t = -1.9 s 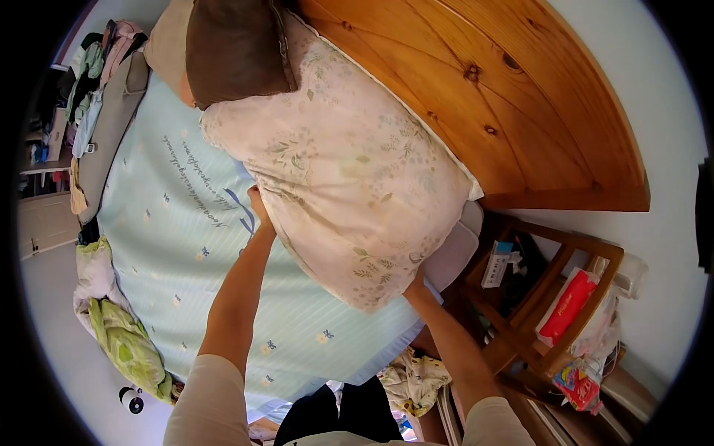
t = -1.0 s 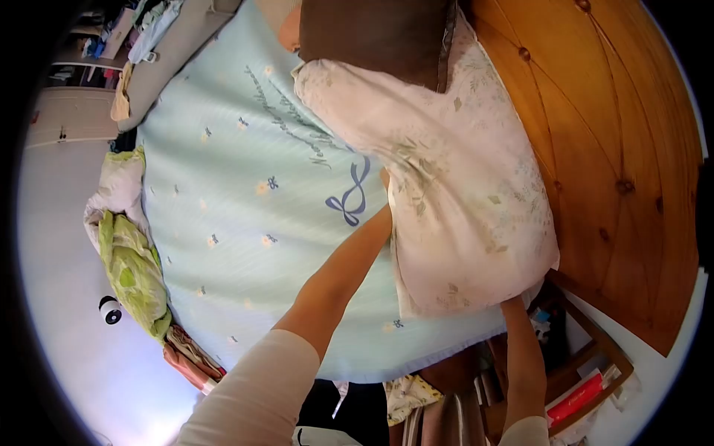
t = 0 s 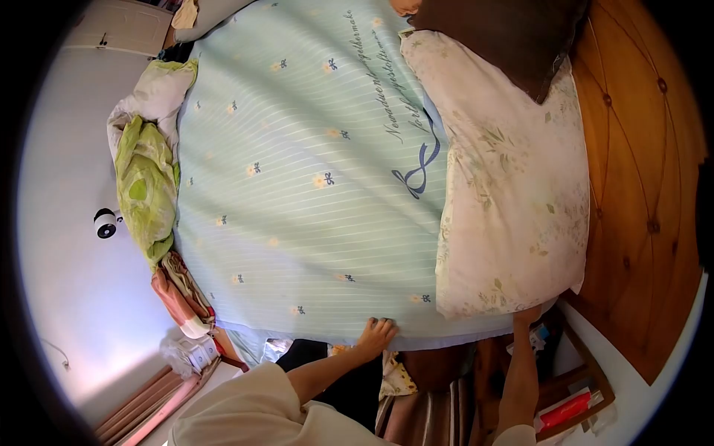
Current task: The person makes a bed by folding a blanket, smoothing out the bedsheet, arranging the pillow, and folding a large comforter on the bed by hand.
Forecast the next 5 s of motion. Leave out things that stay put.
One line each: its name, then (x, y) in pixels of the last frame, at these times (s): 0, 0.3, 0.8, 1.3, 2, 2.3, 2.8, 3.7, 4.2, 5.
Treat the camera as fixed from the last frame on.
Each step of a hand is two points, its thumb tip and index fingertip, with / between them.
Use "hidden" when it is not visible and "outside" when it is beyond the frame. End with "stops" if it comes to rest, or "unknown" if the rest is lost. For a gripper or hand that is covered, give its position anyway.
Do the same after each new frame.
light blue striped bedsheet: (273, 167) (276, 169) (284, 169) (255, 194) (214, 178) stops
green and cream comforter: (145, 162) (145, 162) (145, 162) (145, 162) (145, 162) (145, 162) (145, 162) (121, 199) (96, 252) (148, 243)
left hand: (387, 340)/(395, 327) (393, 344)/(399, 338) (416, 345)/(421, 341) (302, 366)/(308, 359) (198, 347)/(201, 344) (202, 358)/(204, 356) (153, 283)/(153, 279) (118, 272)/(121, 267) (101, 348)/(100, 339) (180, 360)/(165, 333)
right hand: (521, 291)/(531, 287) (525, 293)/(534, 287) (536, 288)/(546, 282) (499, 329)/(519, 314) (298, 389)/(305, 383) (240, 345)/(247, 337) (186, 309)/(188, 302) (121, 279)/(125, 265) (94, 304)/(96, 294) (195, 445)/(197, 426)

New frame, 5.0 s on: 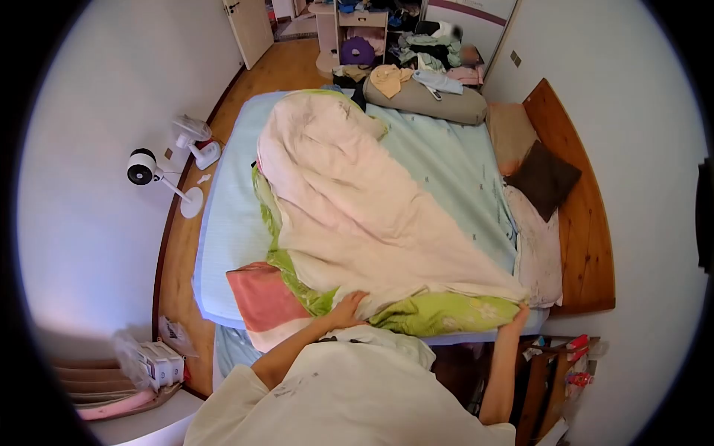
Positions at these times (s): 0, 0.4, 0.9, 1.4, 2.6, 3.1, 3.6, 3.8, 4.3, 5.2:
green and cream comforter: (357, 217) (365, 220) (335, 202) (345, 198) (369, 246) (359, 244) (371, 244) (366, 241) (368, 220) (344, 255)
left hand: (367, 326)/(369, 293) (378, 301)/(379, 269) (412, 277)/(418, 265) (478, 344)/(486, 334) unknown
right hand: (524, 298)/(518, 288) (554, 257)/(546, 242) (422, 331)/(417, 315) (408, 301)/(420, 281) (591, 413)/(598, 408) (585, 412)/(590, 407) (563, 407)/(565, 399) (540, 382)/(541, 378) (624, 139)/(616, 138) (486, 343)/(486, 337)

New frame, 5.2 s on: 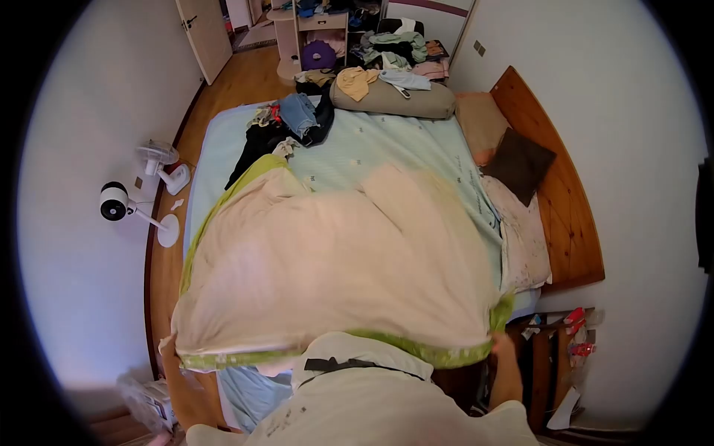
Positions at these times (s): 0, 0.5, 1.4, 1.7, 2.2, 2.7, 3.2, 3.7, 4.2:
green and cream comforter: (335, 268) (331, 271) (338, 115) (351, 254) (350, 253) (369, 251) (414, 233) (419, 241) (406, 239)
left hand: (176, 330)/(181, 333) (213, 342)/(207, 348) unknown
right hand: (489, 332)/(488, 326) (448, 345)/(460, 341) unknown

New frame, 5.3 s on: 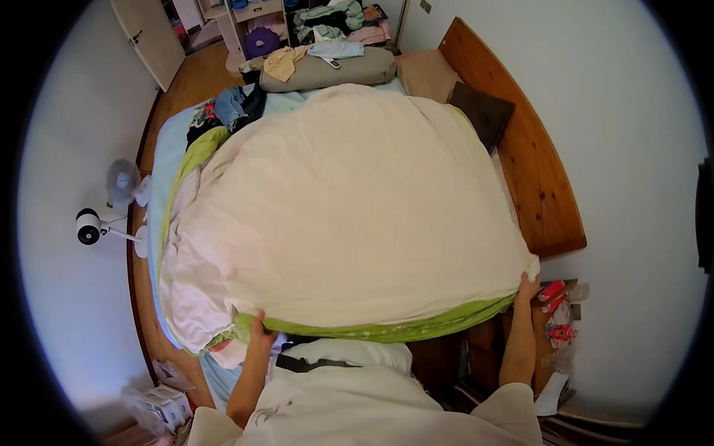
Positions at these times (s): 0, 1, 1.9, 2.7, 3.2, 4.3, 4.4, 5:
green and cream comforter: (340, 217) (369, 187) (359, 175) (347, 182) (315, 194) (208, 241) (208, 241) (208, 231)
left hand: (261, 308)/(270, 307) (264, 227)/(265, 229) (318, 211)/(319, 201) (306, 190)/(307, 177) (314, 277)/(317, 266) (174, 340)/(187, 335) (175, 340)/(188, 335) (173, 317)/(182, 316)
right hand: (524, 272)/(536, 272) (512, 228)/(512, 230) (426, 197)/(422, 191) (440, 188)/(438, 184) (373, 224)/(369, 217) (216, 278)/(220, 280) (216, 274)/(219, 276) (222, 258)/(222, 261)

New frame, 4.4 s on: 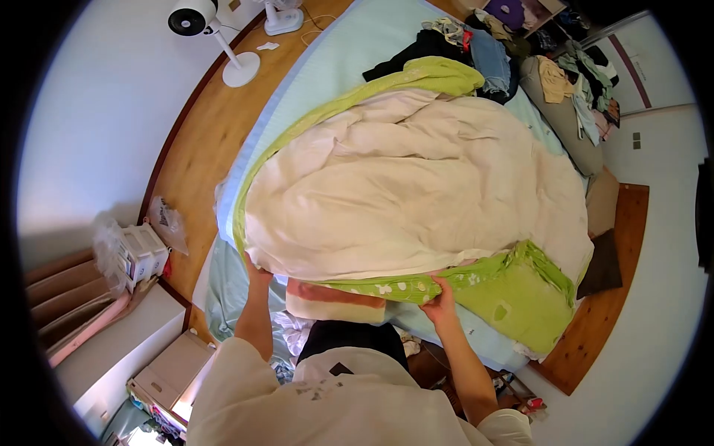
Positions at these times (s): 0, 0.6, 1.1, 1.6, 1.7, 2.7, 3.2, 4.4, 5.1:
green and cream comforter: (407, 195) (424, 191) (406, 202) (427, 202) (429, 196) (453, 145) (425, 109) (438, 165) (439, 171)
left hand: (245, 251)/(263, 251) (273, 234)/(281, 234) (154, 184)/(175, 175) (173, 201)/(178, 197) (182, 187)/(188, 183) (323, 169)/(304, 167) (327, 70)/(315, 75) (260, 81)/(262, 85) (241, 136)/(248, 142)
right hand: (435, 277)/(428, 275) (468, 278)/(455, 272) (431, 313)/(416, 309) (402, 318)/(396, 313) (409, 311)/(404, 307) (392, 92)/(391, 97) (337, 29)/(341, 25) (459, 246)/(465, 237) (420, 222)/(429, 200)

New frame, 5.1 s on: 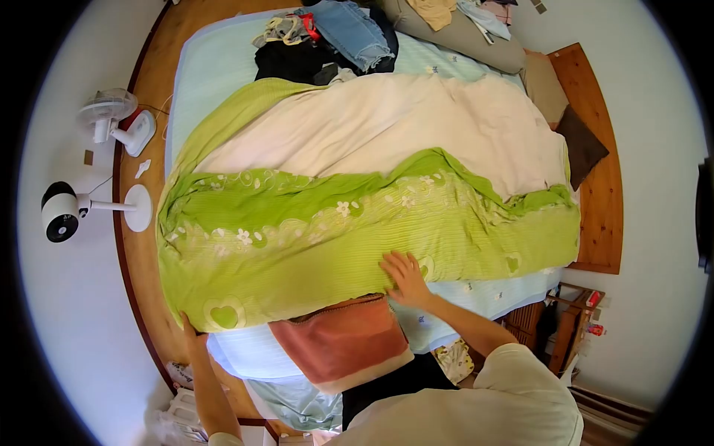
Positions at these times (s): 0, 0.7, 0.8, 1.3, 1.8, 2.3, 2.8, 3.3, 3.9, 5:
green and cream comforter: (374, 195) (351, 200) (351, 200) (351, 200) (324, 210) (347, 207) (390, 208) (375, 245) (353, 233) (381, 263)
folded coral and cream blanket: (340, 342) (340, 349) (331, 352) (279, 398) (248, 366) (241, 401) stops
left hand: (182, 311)/(192, 307) (314, 353)/(303, 340) (314, 352)/(304, 340) (270, 416)/(267, 404) (247, 394)/(238, 397) (177, 300)/(183, 287) (137, 330)/(138, 316) (191, 379)/(190, 372) (292, 331)/(268, 297) (312, 248)/(294, 228)
right hand: (392, 284)/(387, 261) (379, 338)/(391, 304) (376, 339)/(384, 311) (290, 385)/(279, 362) (286, 301)/(269, 291) (302, 323)/(283, 306) (418, 280)/(413, 277) (417, 346)/(418, 342) (325, 161)/(322, 144) (333, 291)/(323, 285)

